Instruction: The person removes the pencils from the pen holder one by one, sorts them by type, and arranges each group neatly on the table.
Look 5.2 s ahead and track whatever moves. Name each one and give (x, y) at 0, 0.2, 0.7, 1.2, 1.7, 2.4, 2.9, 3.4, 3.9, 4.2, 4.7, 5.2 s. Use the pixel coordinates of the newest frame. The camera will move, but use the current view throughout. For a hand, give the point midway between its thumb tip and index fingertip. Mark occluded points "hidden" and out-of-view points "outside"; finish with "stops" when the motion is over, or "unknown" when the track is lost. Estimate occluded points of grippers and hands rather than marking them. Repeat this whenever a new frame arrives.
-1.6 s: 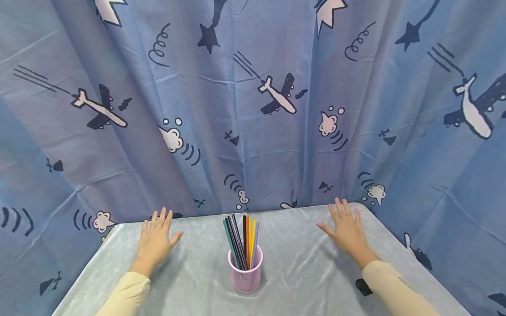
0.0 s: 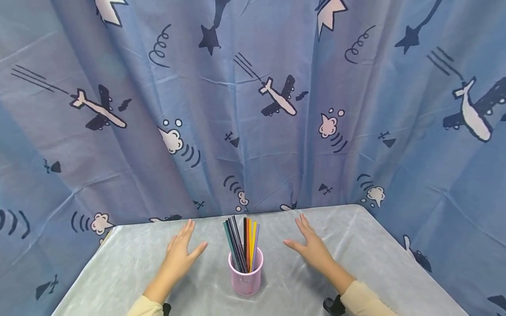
left hand: (210, 232) (214, 232) (218, 236) (224, 241) (232, 245) (239, 253) stops
right hand: (298, 228) (292, 230) (279, 237) (275, 239) (269, 242) (268, 240) (265, 239) (267, 238) (264, 235) (264, 234) (266, 233) (270, 223)

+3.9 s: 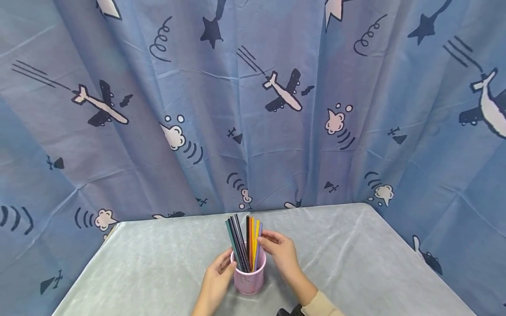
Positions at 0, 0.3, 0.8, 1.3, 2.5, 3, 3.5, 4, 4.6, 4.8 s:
purple pencil: (258, 248) (258, 247) (259, 247) (262, 242) (279, 227) (286, 236) (286, 250) (288, 262) (289, 271) (288, 275)
right hand: (268, 234) (268, 234) (269, 232) (273, 222) (295, 206) (297, 211) (293, 225) (292, 236) (291, 247) (290, 251)

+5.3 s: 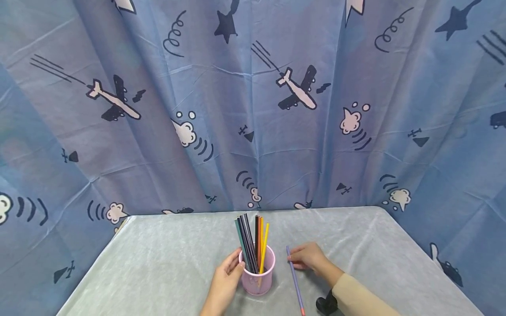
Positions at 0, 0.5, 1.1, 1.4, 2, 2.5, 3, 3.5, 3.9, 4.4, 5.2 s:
yellow pencil with blue eraser: (264, 249) (264, 249) (264, 249) (264, 249) (264, 249) (264, 249) (264, 249) (264, 249) (266, 247) (269, 243) (276, 235)
right hand: (297, 256) (297, 255) (297, 257) (298, 254) (290, 239) (282, 230) (276, 230) (274, 231) (275, 227) (279, 221) (288, 210)

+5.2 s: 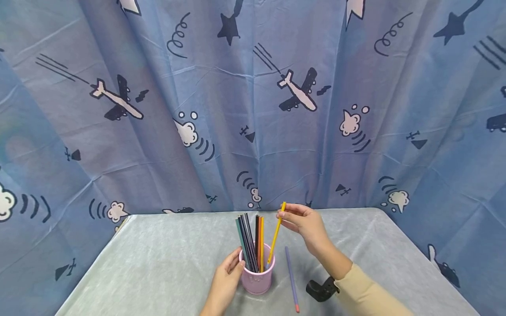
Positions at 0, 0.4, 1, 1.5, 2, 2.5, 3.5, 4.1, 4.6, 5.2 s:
yellow pencil with blue eraser: (277, 234) (285, 227) (299, 231) (304, 239) (306, 256) (305, 269) (301, 275) stops
right hand: (288, 210) (298, 203) (311, 206) (310, 214) (310, 228) (308, 241) (303, 249) (303, 251) (303, 252) (294, 232)

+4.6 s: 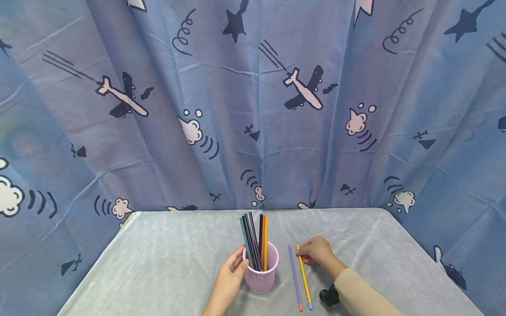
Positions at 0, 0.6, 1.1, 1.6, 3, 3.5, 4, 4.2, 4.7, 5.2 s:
yellow pencil with blue eraser: (266, 244) (266, 244) (266, 244) (266, 244) (268, 245) (274, 237) (281, 227) (284, 223) (297, 224) (307, 230)
right hand: (307, 251) (298, 231) (284, 225) (279, 225) (275, 227) (283, 217) (291, 204) (294, 200) (306, 201) (314, 205)

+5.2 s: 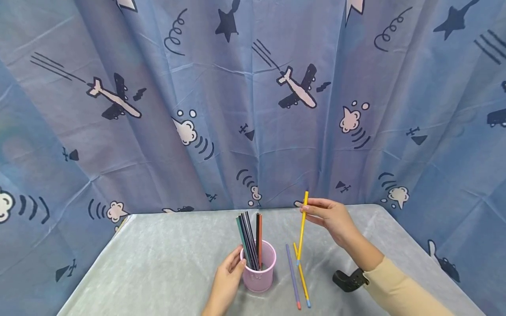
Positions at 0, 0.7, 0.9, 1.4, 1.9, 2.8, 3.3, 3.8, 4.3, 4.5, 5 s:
yellow pencil with blue eraser: (303, 228) (311, 246) (312, 253) (314, 265) (312, 271) (311, 274) (311, 273) (311, 274) (311, 274) (311, 274) hidden
right hand: (309, 203) (314, 222) (315, 229) (316, 241) (314, 247) (314, 252) (314, 252) (303, 233) (287, 230) (282, 228) (270, 224)

